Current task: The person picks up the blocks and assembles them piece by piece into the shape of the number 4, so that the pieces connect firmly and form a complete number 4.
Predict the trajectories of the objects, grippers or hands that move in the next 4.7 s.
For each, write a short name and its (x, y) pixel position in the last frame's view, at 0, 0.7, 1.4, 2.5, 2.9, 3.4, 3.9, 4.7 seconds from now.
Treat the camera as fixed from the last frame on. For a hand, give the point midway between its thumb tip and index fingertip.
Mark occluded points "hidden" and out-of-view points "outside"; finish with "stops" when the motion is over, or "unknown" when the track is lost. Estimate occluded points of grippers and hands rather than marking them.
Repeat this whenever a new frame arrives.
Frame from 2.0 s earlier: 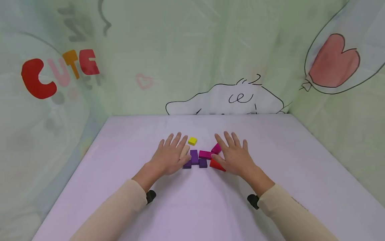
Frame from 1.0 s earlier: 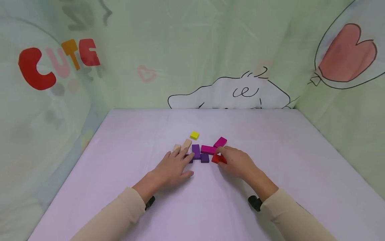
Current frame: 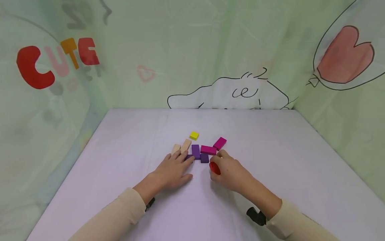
red rectangular block: (215, 168) (208, 182) (208, 185) stops
magenta rectangular block: (208, 150) (208, 150) (208, 150) (208, 150) (208, 149) (207, 149) (207, 145) (201, 162)
right hand: (219, 169) (211, 184) (212, 183) (221, 154) (217, 149) (213, 148) (214, 146) (206, 164)

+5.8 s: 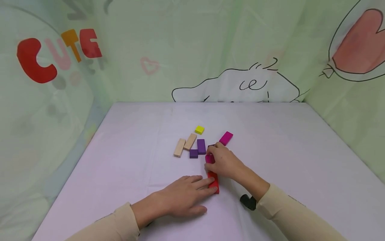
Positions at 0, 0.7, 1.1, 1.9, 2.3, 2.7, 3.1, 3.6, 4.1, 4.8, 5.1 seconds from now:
left hand: (221, 199) (221, 199) (222, 199) (221, 198) (221, 198) (220, 193) stops
right hand: (215, 161) (215, 162) (215, 162) (216, 162) (216, 163) (216, 162) (216, 163) (216, 161) (219, 151) stops

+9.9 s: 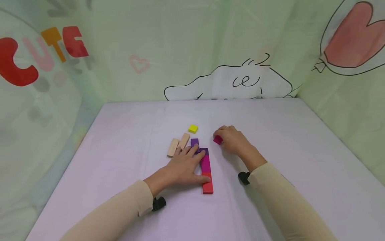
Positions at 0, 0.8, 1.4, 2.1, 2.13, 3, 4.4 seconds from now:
magenta rectangular block: (219, 139) (220, 142) (218, 144) (216, 148) (216, 148) (215, 149) (215, 151)
right hand: (227, 139) (227, 141) (224, 146) (222, 150) (222, 150) (222, 151) (220, 152)

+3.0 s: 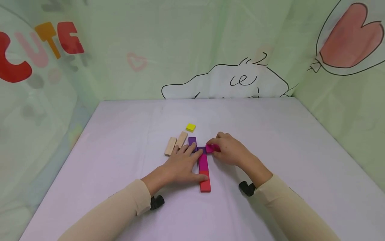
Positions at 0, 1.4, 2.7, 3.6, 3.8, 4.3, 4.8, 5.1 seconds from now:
right hand: (219, 150) (218, 151) (213, 160) (212, 162) (212, 162) (211, 164) stops

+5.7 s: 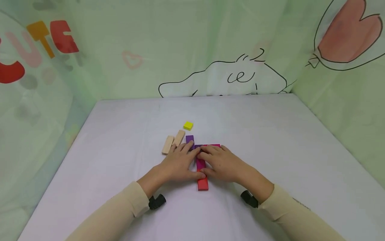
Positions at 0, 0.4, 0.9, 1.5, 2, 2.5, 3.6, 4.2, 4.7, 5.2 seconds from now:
purple rectangular block: (190, 141) (190, 141) (190, 141) (190, 141) (191, 143) (193, 141) (194, 135) (190, 143) (189, 147) (188, 150)

